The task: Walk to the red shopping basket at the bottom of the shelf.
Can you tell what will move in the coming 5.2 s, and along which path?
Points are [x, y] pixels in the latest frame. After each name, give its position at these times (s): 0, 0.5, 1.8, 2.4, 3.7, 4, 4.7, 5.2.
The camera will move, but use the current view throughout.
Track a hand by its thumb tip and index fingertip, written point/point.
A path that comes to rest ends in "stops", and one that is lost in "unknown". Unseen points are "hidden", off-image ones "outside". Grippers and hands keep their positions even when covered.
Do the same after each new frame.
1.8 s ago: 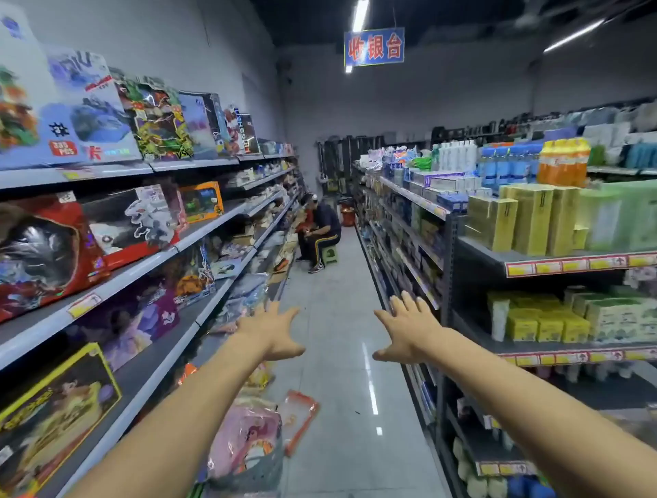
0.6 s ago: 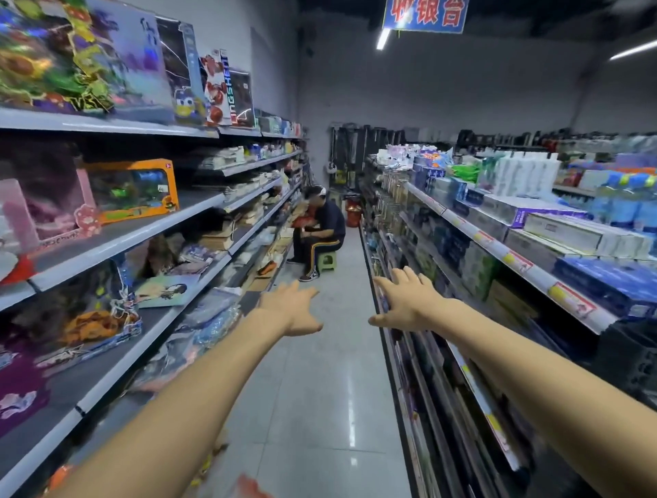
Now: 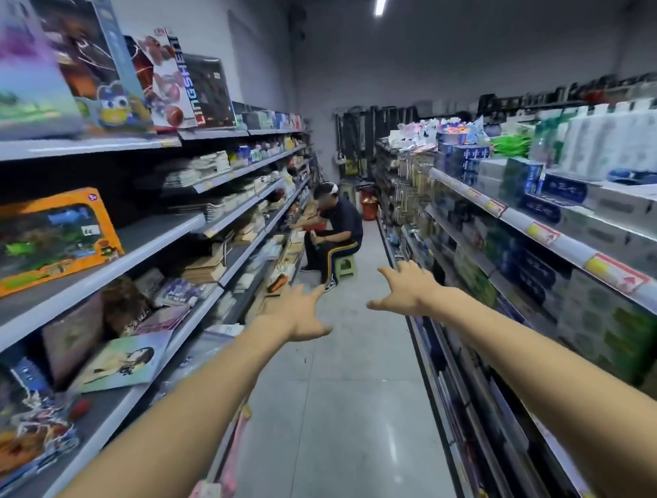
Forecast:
left hand: [330, 327]/[323, 282] [334, 259]/[328, 236] [358, 189]/[357, 180] [356, 186]/[355, 180] [361, 185]/[360, 183] [360, 185]/[358, 182] [356, 179]/[354, 179] [350, 174]/[348, 174]
right hand: [365, 303]/[383, 270] [361, 254]/[369, 233] [368, 188]/[373, 180] [366, 184]/[370, 178] [369, 183]/[371, 180] [367, 183]/[369, 180] [364, 181]/[366, 180] [357, 174]/[359, 173]

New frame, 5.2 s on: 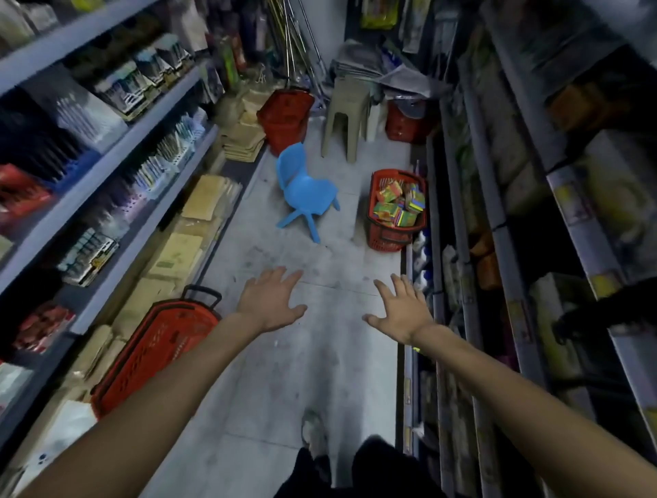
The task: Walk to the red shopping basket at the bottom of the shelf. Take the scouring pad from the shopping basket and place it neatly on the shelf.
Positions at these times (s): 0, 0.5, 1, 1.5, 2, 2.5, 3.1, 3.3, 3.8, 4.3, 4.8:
red-faced multicolor scouring pad pack: hidden hidden [388, 190] [388, 190] [388, 190] [388, 190] [388, 190] [388, 190] [384, 190] [380, 187] [391, 176]
left hand: [305, 304]/[298, 267] [349, 179]/[346, 159] [399, 113]/[399, 108] [424, 82]/[434, 82] [418, 84]/[433, 83] [406, 115]/[421, 121] [390, 173]/[402, 175] [392, 185]/[404, 187] [390, 192]/[402, 194] [379, 187]/[389, 189] [392, 175]/[398, 174]
right hand: [364, 312]/[378, 276] [378, 195]/[390, 174] [417, 120]/[430, 122] [430, 95]/[446, 106] [420, 100]/[434, 120] [410, 119]/[420, 143] [390, 181]/[400, 192] [392, 191]/[399, 200] [387, 198]/[394, 205] [382, 194]/[393, 197] [388, 187]/[398, 192]

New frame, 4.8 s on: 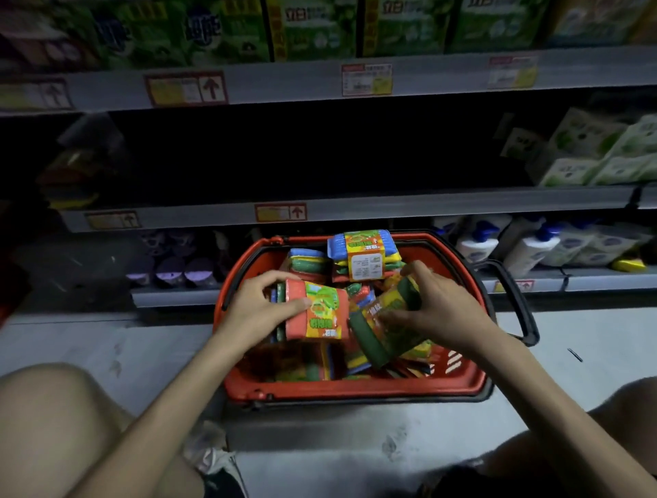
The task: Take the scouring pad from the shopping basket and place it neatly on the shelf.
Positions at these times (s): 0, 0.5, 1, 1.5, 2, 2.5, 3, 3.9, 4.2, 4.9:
red-faced multicolor scouring pad pack: [311, 311] [277, 280] [265, 273] [248, 249] [207, 230] [140, 233] [119, 190] [116, 175] stops
red and blue scouring pad pack: [363, 255] [360, 257] [348, 260] [354, 236] [293, 282] [222, 298] [159, 300] [149, 263] stops
green-faced scouring pad pack: [387, 322] [345, 300] stops
left hand: [310, 305]/[302, 285] [254, 267]/[249, 258] [249, 268]/[246, 268] [232, 254]/[229, 255] [186, 251]/[181, 250] [120, 251]/[123, 257] [93, 200]/[90, 210] [93, 198]/[79, 186] [88, 197]/[71, 188] [80, 198]/[65, 189]
right hand: [382, 313]/[400, 276] [372, 282]/[371, 224] [350, 283]/[371, 243] [379, 233]/[364, 223] [297, 253]/[285, 239] [157, 268]/[164, 226] [99, 263]/[112, 201] [99, 228]/[104, 196] [87, 225]/[91, 191] [91, 226]/[94, 192]

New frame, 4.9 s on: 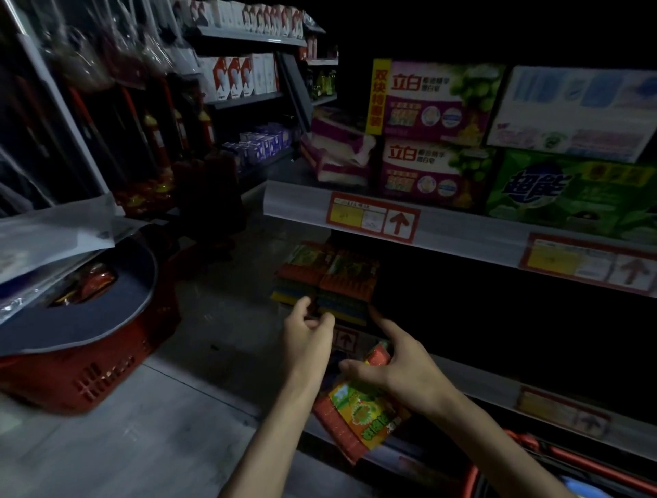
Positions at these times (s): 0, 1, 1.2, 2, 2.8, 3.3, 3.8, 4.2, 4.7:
red and blue scouring pad pack: [361, 411] outside [583, 495] [546, 442] [446, 332] [410, 316] [420, 303] [414, 293] [409, 297]
left hand: [325, 312]/[306, 292] outside/[595, 472] outside/[618, 480] [594, 489]/[523, 415] [435, 348]/[416, 347] [396, 352]/[384, 345] [387, 330]/[388, 310] [386, 329]/[372, 305] [387, 333]/[374, 312]
right hand: [343, 364]/[365, 325] outside/[653, 453] outside outside/[644, 397] [487, 414]/[491, 386] [428, 408]/[438, 352] [416, 383]/[437, 337] [410, 362]/[436, 319] [411, 357]/[430, 321]

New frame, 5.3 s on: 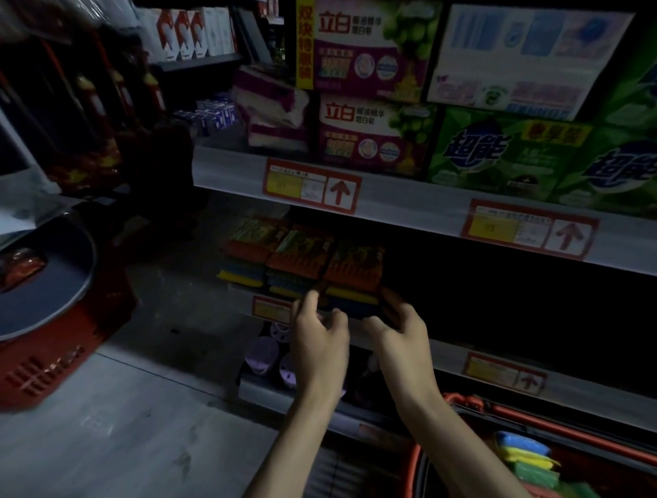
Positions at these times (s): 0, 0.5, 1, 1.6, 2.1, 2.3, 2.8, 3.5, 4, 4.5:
red-faced multicolor scouring pad pack: [524, 462] [524, 462] [524, 462] [524, 462] [524, 462] [533, 471] [553, 457] [590, 491] outside outside
left hand: [334, 305]/[312, 283] [328, 305]/[320, 287] [394, 370]/[393, 345] outside outside/[597, 456] outside/[573, 445] [612, 493]/[553, 411] outside/[580, 477] outside outside/[589, 487]
right hand: [361, 316]/[381, 282] [365, 323]/[377, 286] [456, 389]/[465, 337] outside outside outside outside outside outside outside

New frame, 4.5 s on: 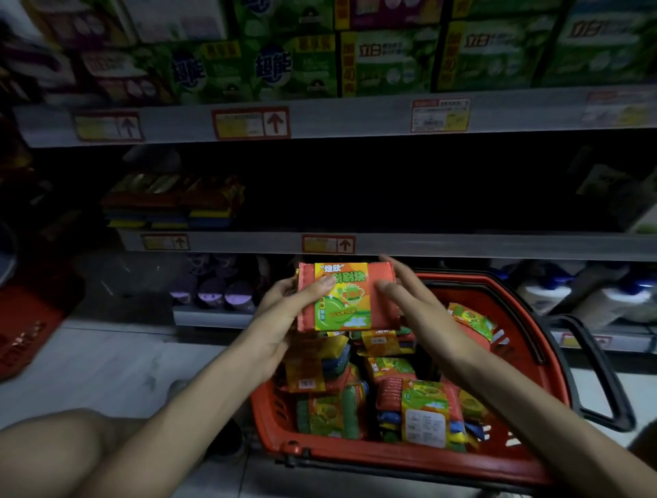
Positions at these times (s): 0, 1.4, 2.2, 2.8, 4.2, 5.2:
red-faced multicolor scouring pad pack: [347, 296] [262, 192] [249, 197] [249, 198] [255, 201] [255, 201]
left hand: [340, 284]/[325, 281] [237, 233]/[224, 201] [230, 224]/[213, 207] [221, 221]/[208, 206] [365, 307]/[362, 273] [449, 349]/[488, 304]
right hand: [375, 284]/[372, 261] [264, 223]/[270, 217] [252, 218]/[266, 198] [255, 221]/[272, 198] [431, 312]/[425, 286] [500, 332]/[514, 352]

